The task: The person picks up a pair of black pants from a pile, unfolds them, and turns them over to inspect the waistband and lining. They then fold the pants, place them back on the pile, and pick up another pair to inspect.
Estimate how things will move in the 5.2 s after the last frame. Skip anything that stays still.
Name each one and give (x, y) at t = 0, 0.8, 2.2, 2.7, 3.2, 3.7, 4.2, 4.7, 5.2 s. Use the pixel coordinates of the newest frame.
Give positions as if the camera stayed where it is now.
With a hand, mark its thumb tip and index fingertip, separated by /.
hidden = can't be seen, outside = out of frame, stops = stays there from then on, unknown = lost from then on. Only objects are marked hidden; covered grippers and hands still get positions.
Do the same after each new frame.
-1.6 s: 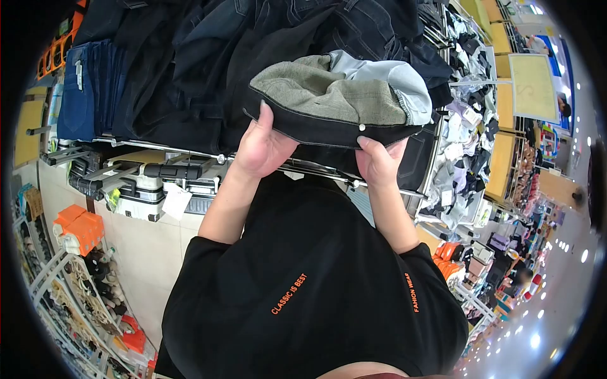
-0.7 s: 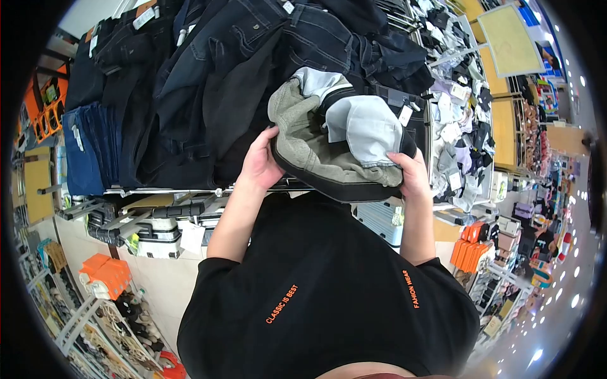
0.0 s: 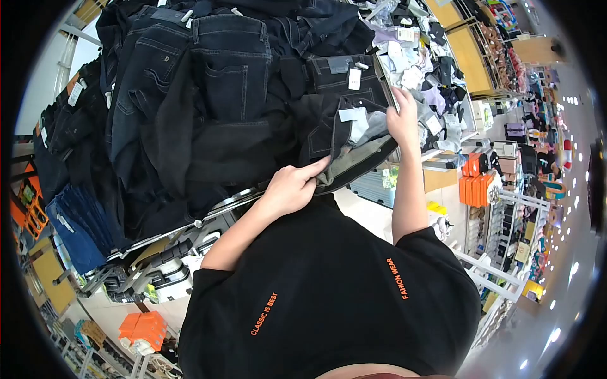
black pants with gray-green lining: (332, 137) (341, 127) (407, 111) (406, 103) (418, 108) (396, 89) (322, 84) (362, 71) (372, 94)
left hand: (311, 178)/(327, 158) (347, 173)/(359, 156) (342, 113)/(345, 99) (279, 142)/(260, 129) (303, 117)/(305, 114) (227, 146)/(234, 123) (299, 145)/(303, 141) (386, 137)/(361, 118) (374, 154)/(364, 140)
right hand: (394, 106)/(393, 86) (395, 83)/(401, 82) (449, 97)/(452, 90) (511, 94)/(506, 83) (507, 85)/(500, 71) outside (373, 99)/(370, 94) (385, 150)/(372, 108) (395, 167)/(379, 123)

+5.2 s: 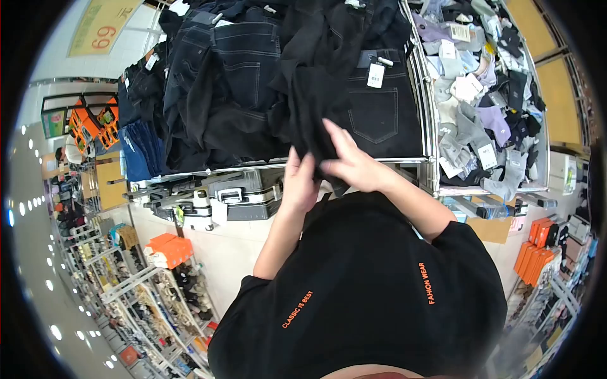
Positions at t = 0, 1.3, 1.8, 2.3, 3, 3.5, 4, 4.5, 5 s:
black pants with gray-green lining: (316, 85) (221, 189) (233, 164) (233, 184) (243, 198) (250, 178) (287, 103) (317, 58) (315, 51)
left hand: (310, 150)/(309, 134) (228, 223)/(231, 212) (226, 222)/(219, 202) (243, 232)/(239, 206) (217, 213)/(238, 204) (241, 205)/(243, 195) (226, 155)/(227, 146) (254, 105)/(248, 107) (299, 103)/(296, 100)
right hand: (325, 169)/(327, 118) (217, 209)/(219, 216) (264, 204)/(269, 204) (267, 204)/(241, 207) (283, 199)/(257, 202) (278, 211)/(270, 200) (290, 159)/(279, 147) (338, 41)/(349, 28) (311, 34)/(328, 17)

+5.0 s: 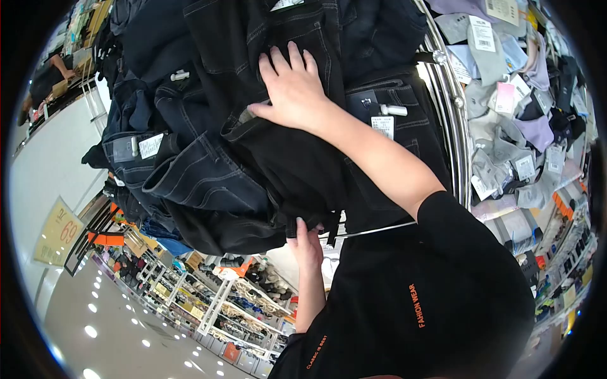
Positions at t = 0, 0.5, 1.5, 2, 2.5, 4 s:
black pants with gray-green lining: (280, 133) (277, 121) (260, 227) (244, 284) (240, 307) (258, 285)
left hand: (298, 221)/(292, 209) (315, 199)/(316, 197) (268, 280)/(277, 265) (236, 281)/(237, 281) (242, 299)/(233, 299) (257, 286)/(237, 280)
right hand: (256, 105)/(265, 55) (252, 97)/(267, 57) (272, 284)/(286, 280) (261, 294)/(268, 292) (258, 322)/(252, 312) (286, 304)/(278, 302)

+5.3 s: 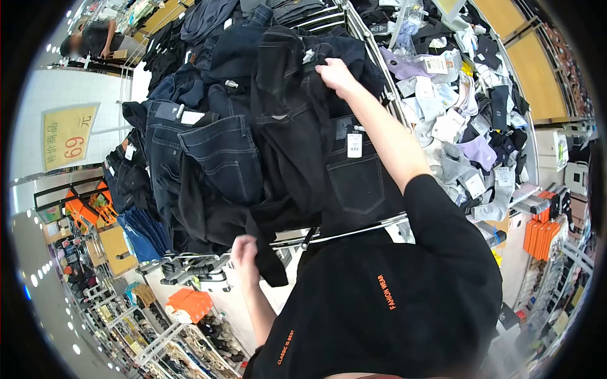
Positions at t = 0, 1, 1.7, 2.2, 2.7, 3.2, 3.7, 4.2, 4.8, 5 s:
black pants with gray-green lining: (292, 128) (297, 110) (287, 157) (297, 187) (281, 231) (290, 228) (292, 233) (290, 239) (285, 259) (279, 247)
left hand: (253, 242)/(254, 242) (250, 115)/(231, 99) (205, 207)/(225, 172) (283, 226)/(293, 219) (266, 258)/(263, 240) (274, 260)/(276, 249) (280, 265)/(278, 251) (283, 270)/(277, 258) stops
right hand: (317, 67)/(315, 67) (271, 203)/(265, 194) (317, 183)/(302, 168) (311, 243)/(306, 220) (341, 258)/(329, 246) (326, 271)/(311, 258) (311, 274)/(307, 260) (303, 274)/(308, 259) (301, 287)/(306, 281) (269, 287)/(276, 281)

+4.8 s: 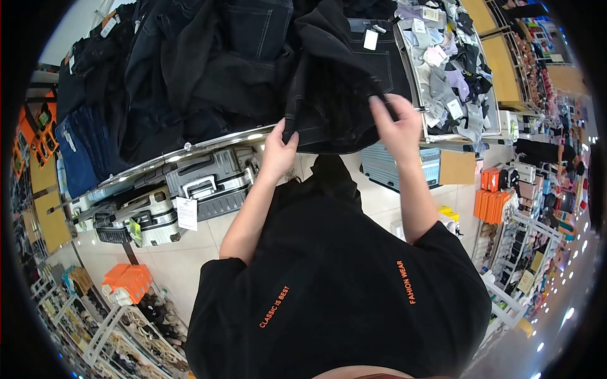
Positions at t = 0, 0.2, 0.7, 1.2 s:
black pants with gray-green lining: (332, 90) (322, 79) (322, 70) (309, 56)
left hand: (299, 134)/(294, 115) (304, 135)/(296, 115) (298, 130)/(295, 118) (213, 216)/(199, 181)
right hand: (373, 101)/(376, 97) (299, 136)/(309, 130) (319, 116)/(316, 106) (301, 132)/(295, 110)

